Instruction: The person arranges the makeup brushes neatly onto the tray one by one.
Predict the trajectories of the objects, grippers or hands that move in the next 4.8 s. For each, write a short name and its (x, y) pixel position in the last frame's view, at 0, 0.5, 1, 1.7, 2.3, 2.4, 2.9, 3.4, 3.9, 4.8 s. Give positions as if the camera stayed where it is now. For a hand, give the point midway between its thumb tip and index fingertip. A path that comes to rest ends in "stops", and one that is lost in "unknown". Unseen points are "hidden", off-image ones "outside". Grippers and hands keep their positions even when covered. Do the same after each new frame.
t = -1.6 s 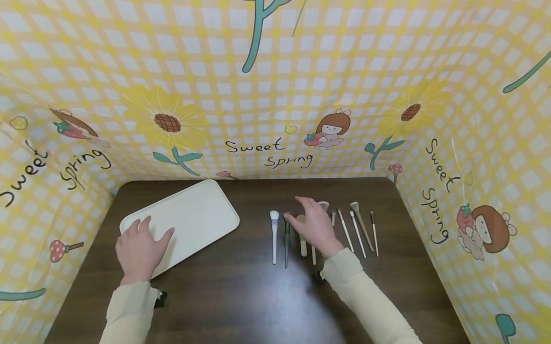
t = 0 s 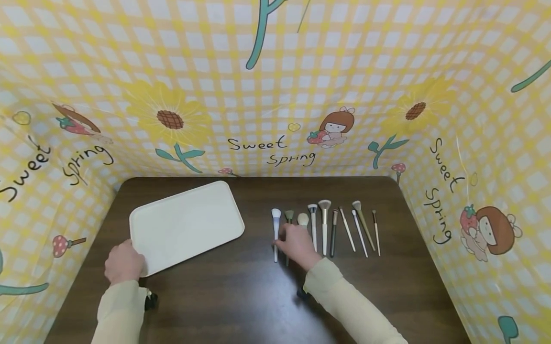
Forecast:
white rectangular tray: (187, 226) (201, 226) (215, 223) (220, 220) stops
white makeup brush: (276, 233) (276, 233) (276, 233) (275, 233) (278, 232) (278, 231) (279, 224) (278, 219) (275, 213) (266, 211)
left hand: (127, 249) (139, 233) (156, 226) (161, 225) stops
right hand: (268, 238) (267, 240) (267, 241) (269, 240) (271, 237) (272, 235) (271, 233) (270, 229) (268, 223) (259, 218)

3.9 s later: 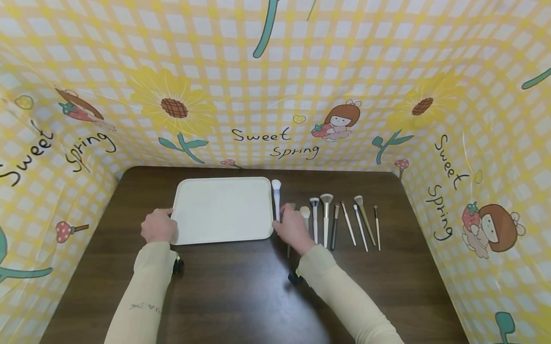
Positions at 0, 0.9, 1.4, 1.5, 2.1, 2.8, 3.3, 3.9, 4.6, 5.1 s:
white makeup brush: (277, 206) (268, 204) (264, 206) stops
right hand: (270, 216) (261, 211) (258, 213) (258, 214) (258, 218) (259, 219) (257, 216) (258, 205) (269, 207) (273, 214)

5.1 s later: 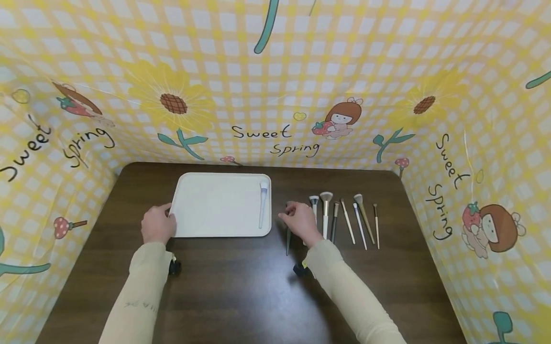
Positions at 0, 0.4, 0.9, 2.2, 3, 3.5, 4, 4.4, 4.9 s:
dark green makeup brush: (288, 229) (288, 229) (288, 229) (286, 228) (284, 227) (285, 228) (285, 225) (284, 219) (288, 214)
left hand: (163, 207) (174, 212) (180, 219) stops
right hand: (273, 211) (278, 214) (279, 218) (278, 230) (278, 230) (279, 233) (279, 226) (279, 223) (280, 219)

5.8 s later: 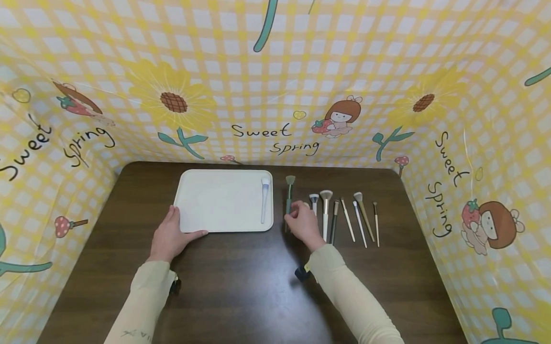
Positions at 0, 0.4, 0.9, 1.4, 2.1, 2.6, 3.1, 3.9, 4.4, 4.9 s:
dark green makeup brush: (288, 203) (284, 199) (276, 197) (266, 194) (257, 194) (255, 199) stops
right hand: (279, 210) (275, 206) (267, 206) (257, 203) (249, 203) (247, 206) (249, 212) (249, 215) (249, 214) (247, 206)

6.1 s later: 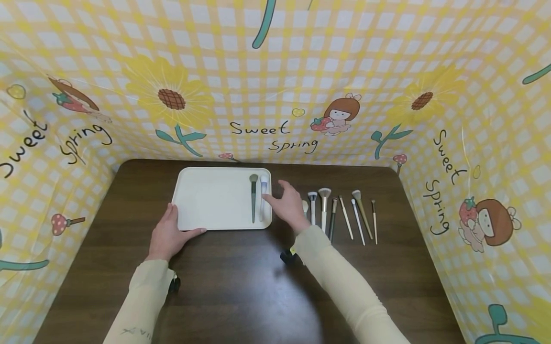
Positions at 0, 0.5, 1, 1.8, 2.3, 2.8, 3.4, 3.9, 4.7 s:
right hand: (263, 186) (279, 187) (290, 189) (294, 209) (295, 218) (294, 221) (291, 223) (292, 222) (290, 218)

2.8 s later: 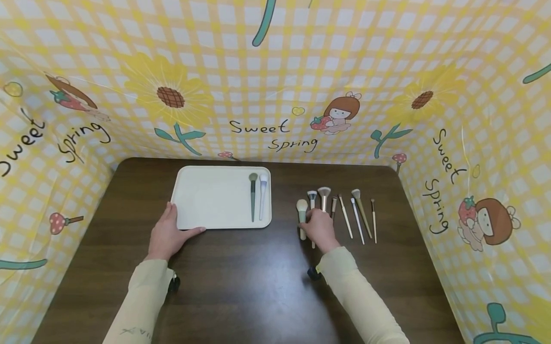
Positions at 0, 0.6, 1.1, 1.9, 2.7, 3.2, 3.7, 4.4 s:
short mint and cream powder brush: (302, 219) (301, 219) (301, 218) (298, 215) (296, 211) (292, 209) (286, 208) (276, 208)
right hand: (293, 220) (291, 222) (291, 221) (289, 217) (286, 217) (282, 214) (277, 214) (268, 212)

